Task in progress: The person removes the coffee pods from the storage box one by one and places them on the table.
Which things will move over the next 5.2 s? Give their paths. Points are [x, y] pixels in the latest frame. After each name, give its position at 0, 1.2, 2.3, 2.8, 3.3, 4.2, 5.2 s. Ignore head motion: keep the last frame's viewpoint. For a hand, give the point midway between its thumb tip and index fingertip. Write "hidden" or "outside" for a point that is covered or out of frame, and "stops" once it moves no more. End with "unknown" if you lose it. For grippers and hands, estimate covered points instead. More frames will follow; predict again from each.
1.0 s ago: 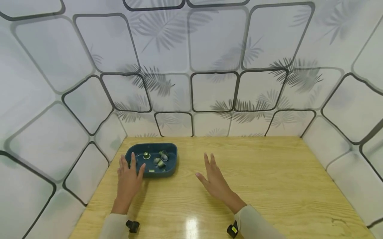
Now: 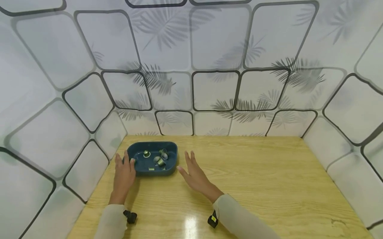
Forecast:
dark blue storage box: [151, 159] [150, 159] [151, 159] [156, 160] [161, 163] [174, 166] [188, 171]
left hand: [129, 155] [126, 158] [128, 158] [131, 159] [136, 161] [149, 165] [163, 170]
right hand: [182, 158] [174, 156] [172, 158] [176, 160] [182, 163] [196, 167] [212, 172]

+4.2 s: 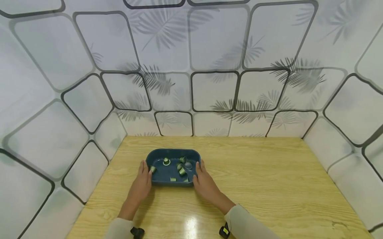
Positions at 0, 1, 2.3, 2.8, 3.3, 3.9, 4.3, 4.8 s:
dark blue storage box: [173, 167] [187, 172] [200, 178] stops
left hand: [148, 166] [162, 171] [174, 177] [176, 179] [175, 173] stops
right hand: [195, 168] [211, 173] [226, 178] [228, 179] [227, 180] [227, 179] [219, 175] [213, 182]

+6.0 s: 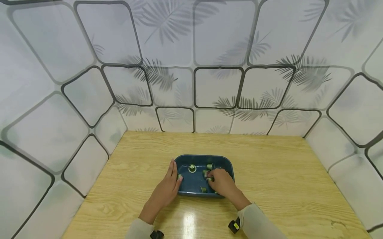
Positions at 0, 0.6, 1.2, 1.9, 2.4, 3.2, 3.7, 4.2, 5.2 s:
green coffee pod with silver lid: [210, 179] [210, 179] [210, 177] [217, 176] [225, 174] [238, 171] [245, 169] [245, 170] [243, 172]
right hand: [208, 180] [206, 180] [208, 178] [216, 176] [224, 175] [237, 171] [243, 168] [243, 170] [241, 172]

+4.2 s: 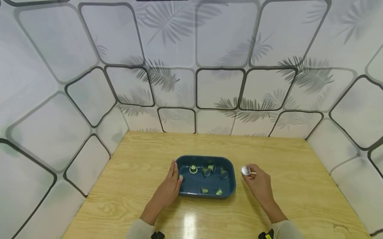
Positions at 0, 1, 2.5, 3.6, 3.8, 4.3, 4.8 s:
right hand: [244, 171] [243, 173] [245, 184] [212, 185] [209, 187] [204, 189] [200, 189]

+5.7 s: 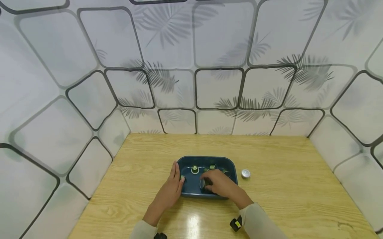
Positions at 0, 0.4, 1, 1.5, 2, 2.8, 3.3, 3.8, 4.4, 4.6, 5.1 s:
green coffee pod with silver lid: [205, 183] [207, 181] [215, 184] [221, 184] [228, 185] [239, 184] [245, 184] [254, 181] [258, 176] stops
right hand: [202, 183] [205, 181] [213, 184] [219, 184] [226, 185] [238, 185] [243, 185] [252, 181] [256, 176] stops

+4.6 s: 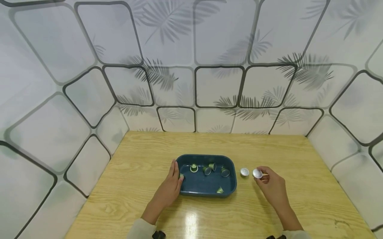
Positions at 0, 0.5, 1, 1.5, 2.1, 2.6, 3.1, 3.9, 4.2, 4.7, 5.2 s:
green coffee pod with silver lid: [220, 191] [220, 191] [220, 191] [220, 191] [220, 191] [220, 191] [220, 191] [220, 191] [220, 191] [217, 189] [213, 187]
right hand: [255, 174] [255, 173] [254, 172] [254, 173] [256, 174] [258, 174] [247, 178] [222, 181] [216, 181] [211, 188] [211, 191]

